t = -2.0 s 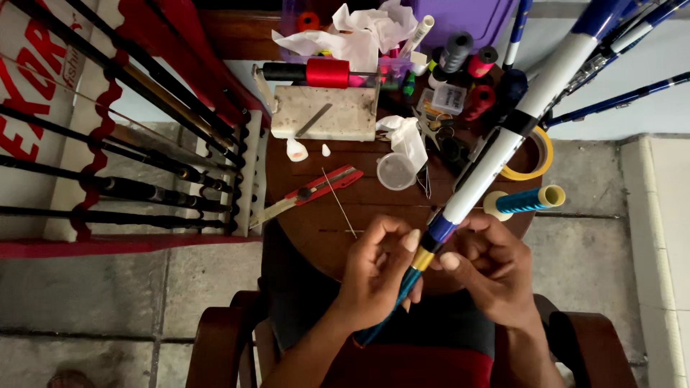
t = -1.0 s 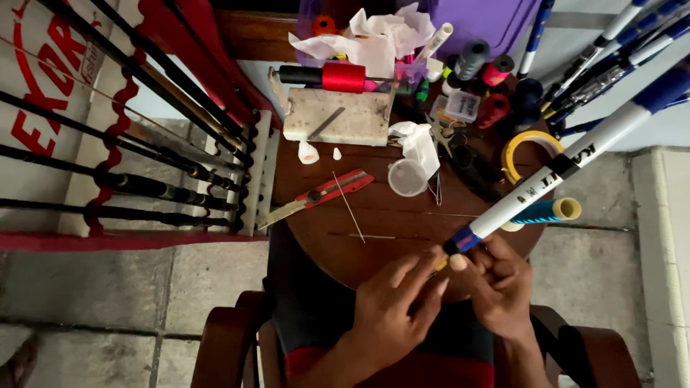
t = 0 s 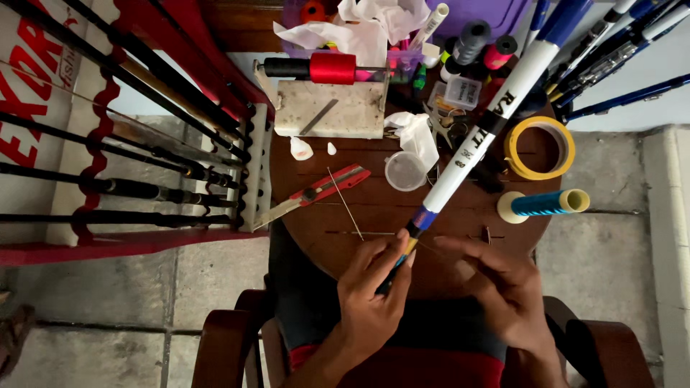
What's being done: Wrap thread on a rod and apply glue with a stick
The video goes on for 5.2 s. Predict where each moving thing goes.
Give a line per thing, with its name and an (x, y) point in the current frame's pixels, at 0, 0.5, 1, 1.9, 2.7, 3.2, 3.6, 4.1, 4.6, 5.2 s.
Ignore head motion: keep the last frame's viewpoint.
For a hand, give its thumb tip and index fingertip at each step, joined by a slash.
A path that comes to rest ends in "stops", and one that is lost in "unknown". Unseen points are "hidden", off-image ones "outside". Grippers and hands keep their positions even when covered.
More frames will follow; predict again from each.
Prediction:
blue and white telescopic fishing rod: (485, 131) (506, 135) (506, 137) (529, 149) (532, 123) (512, 119) (517, 118) (512, 120) (528, 134) (539, 125)
thin blue thread strand: hidden (440, 256) hidden hidden hidden (445, 231) (453, 238) hidden hidden hidden
left hand: (411, 259)/(403, 231) (424, 279)/(417, 240) (420, 287)/(431, 253) (424, 289)/(442, 268) (442, 254)/(442, 226) (430, 253)/(429, 225) (433, 260)/(428, 226) (439, 277)/(435, 230) (431, 273)/(454, 246) (442, 258)/(468, 243)
right hand: (462, 264)/(442, 241) (475, 266)/(454, 242) (474, 273)/(457, 245) (458, 275)/(439, 251) (450, 227)/(446, 230) (469, 235)/(451, 217) (481, 250)/(461, 226) (478, 251)/(463, 231) (479, 256)/(473, 255) (476, 240)/(459, 229)

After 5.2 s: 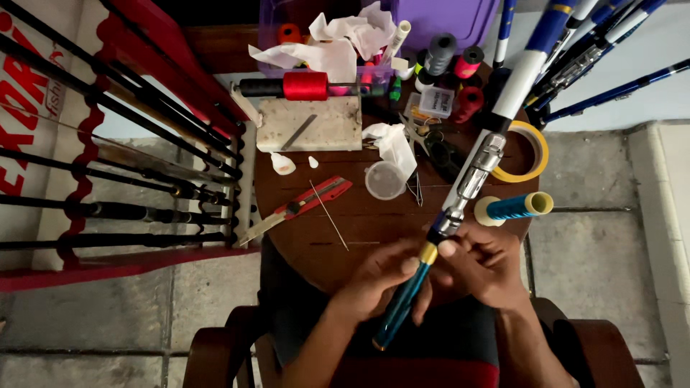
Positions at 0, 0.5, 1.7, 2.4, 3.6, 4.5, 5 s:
blue and white telescopic fishing rod: (493, 134) (508, 138) (456, 122) (437, 108) (345, 85) (440, 109) (454, 115)
thin blue thread strand: hidden hidden hidden hidden hidden (403, 239) (416, 248)
left hand: (413, 266)/(440, 249) (420, 222)/(436, 255) (409, 216)/(432, 234) (394, 213)/(418, 233) (320, 215)/(351, 218) (375, 227)/(389, 248) (377, 241)/(383, 248)
right hand: (441, 246)/(427, 236) (434, 238)/(435, 242) (440, 257)/(442, 255) (476, 229)/(556, 192) (589, 205)/(636, 156) (422, 248)/(415, 248) (446, 253)/(445, 258)

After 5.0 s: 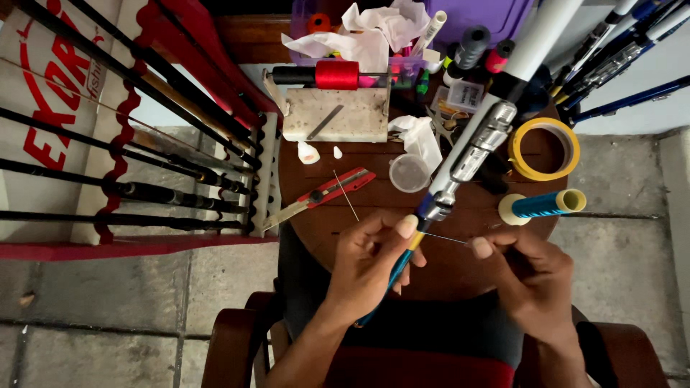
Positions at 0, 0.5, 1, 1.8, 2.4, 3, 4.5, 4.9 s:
blue and white telescopic fishing rod: (498, 103) (511, 103) (503, 101) (498, 103) (471, 104) (479, 110) (515, 126) (512, 124)
thin blue thread strand: (446, 238) (454, 242) (455, 244) (456, 247) (450, 246) (453, 249) (460, 260) (460, 257)
left hand: (411, 228)/(416, 236) (435, 263)/(414, 242) (414, 252)/(432, 239) (418, 256)/(433, 244) (423, 263)/(405, 249) (427, 265)/(415, 240) (432, 271)/(447, 267) (431, 272)/(434, 272)
right hand: (478, 245)/(476, 250) (483, 243)/(482, 250) (489, 247)/(490, 255) (491, 257)/(498, 266) (495, 256)/(502, 265) (491, 262)/(498, 270) (487, 265)/(508, 285) (487, 263)/(508, 283)

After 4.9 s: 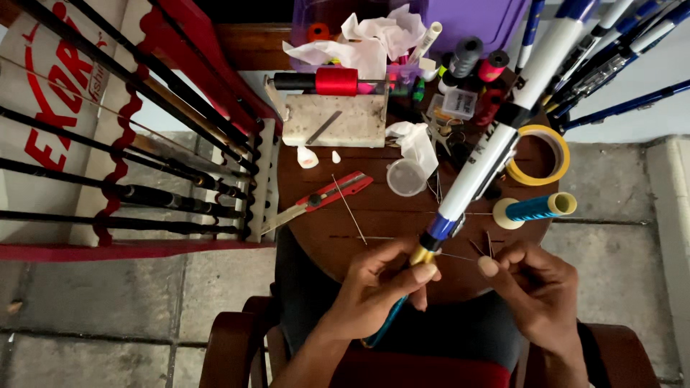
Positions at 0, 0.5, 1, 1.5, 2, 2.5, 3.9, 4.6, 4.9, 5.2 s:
blue and white telescopic fishing rod: (506, 127) (510, 126) (504, 124) (496, 123) (508, 129) (512, 136) (401, 165) (333, 189) (320, 186) (316, 184)
small white glue bottle: (307, 157) (307, 157) (307, 157) (307, 157) (307, 157) (307, 157) (307, 157) (296, 157) (299, 151) (323, 146)
left hand: (430, 270)/(432, 271) (421, 253)/(438, 255) (420, 252)/(438, 253) (433, 272)/(423, 257) (428, 268)/(444, 263) (434, 277)/(432, 265) (384, 277)/(377, 298) (352, 287)/(355, 307) (348, 285)/(355, 300) (346, 282)/(357, 290)
right hand: (483, 262)/(504, 281) (486, 262)/(504, 279) (485, 263)/(504, 283) (481, 263)/(501, 284) (478, 263)/(501, 286) (471, 263)/(493, 286) (398, 265)/(427, 285) (293, 164)/(300, 136) (290, 158)/(303, 149) (310, 157)/(314, 148)

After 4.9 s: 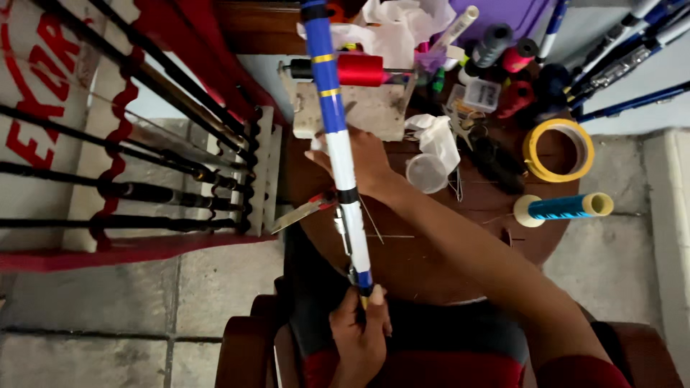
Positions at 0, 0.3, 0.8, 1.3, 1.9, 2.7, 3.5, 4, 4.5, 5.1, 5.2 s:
blue and white telescopic fishing rod: (345, 185) (340, 183) (358, 183) (341, 190) (337, 191) (333, 209) stops
small white glue bottle: (318, 145) (357, 143) (491, 176) (485, 182) (475, 175) (472, 173) stops
left hand: (379, 293)/(385, 307) (375, 289)/(385, 296) (386, 272)/(394, 283) (379, 263)/(387, 272) (370, 269)/(380, 278) (368, 283)/(371, 294) (367, 278)/(374, 290) stops
right hand: (309, 154)/(322, 144) (341, 156)/(344, 146) (486, 175)/(495, 187) (473, 198)/(476, 192) (461, 191)/(465, 181) (457, 193)/(464, 181) stops

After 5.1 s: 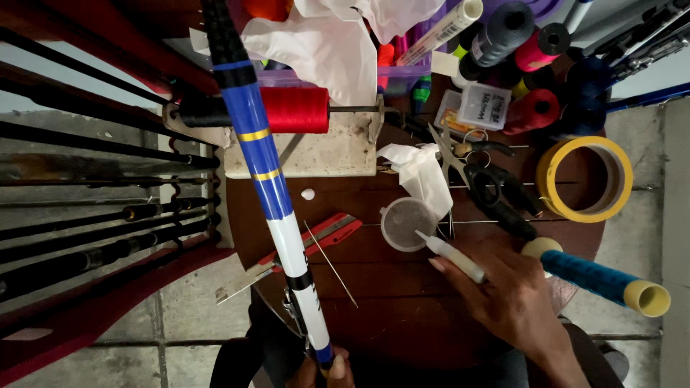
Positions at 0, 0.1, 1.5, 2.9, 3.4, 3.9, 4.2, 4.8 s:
blue and white telescopic fishing rod: (293, 258) (294, 258) (286, 273) (296, 285) (315, 281) (291, 289) (273, 294) (324, 286)
small white glue bottle: (455, 259) (455, 260) (365, 291) hidden (275, 169) (265, 191) stops
thin wooden stick: (331, 264) (331, 264) (331, 264) (331, 264) (331, 264) (331, 264) (322, 236) (422, 307)
left hand: (337, 350)/(347, 357) (335, 351)/(348, 357) (330, 382)/outside outside outside outside outside outside
right hand: (440, 270)/(450, 246) (438, 272)/(449, 248) (352, 335)/(349, 313) (288, 292)/(273, 280) (246, 207)/(266, 191) (229, 255)/(247, 237) (313, 280)/(328, 267) (426, 321)/(418, 311)

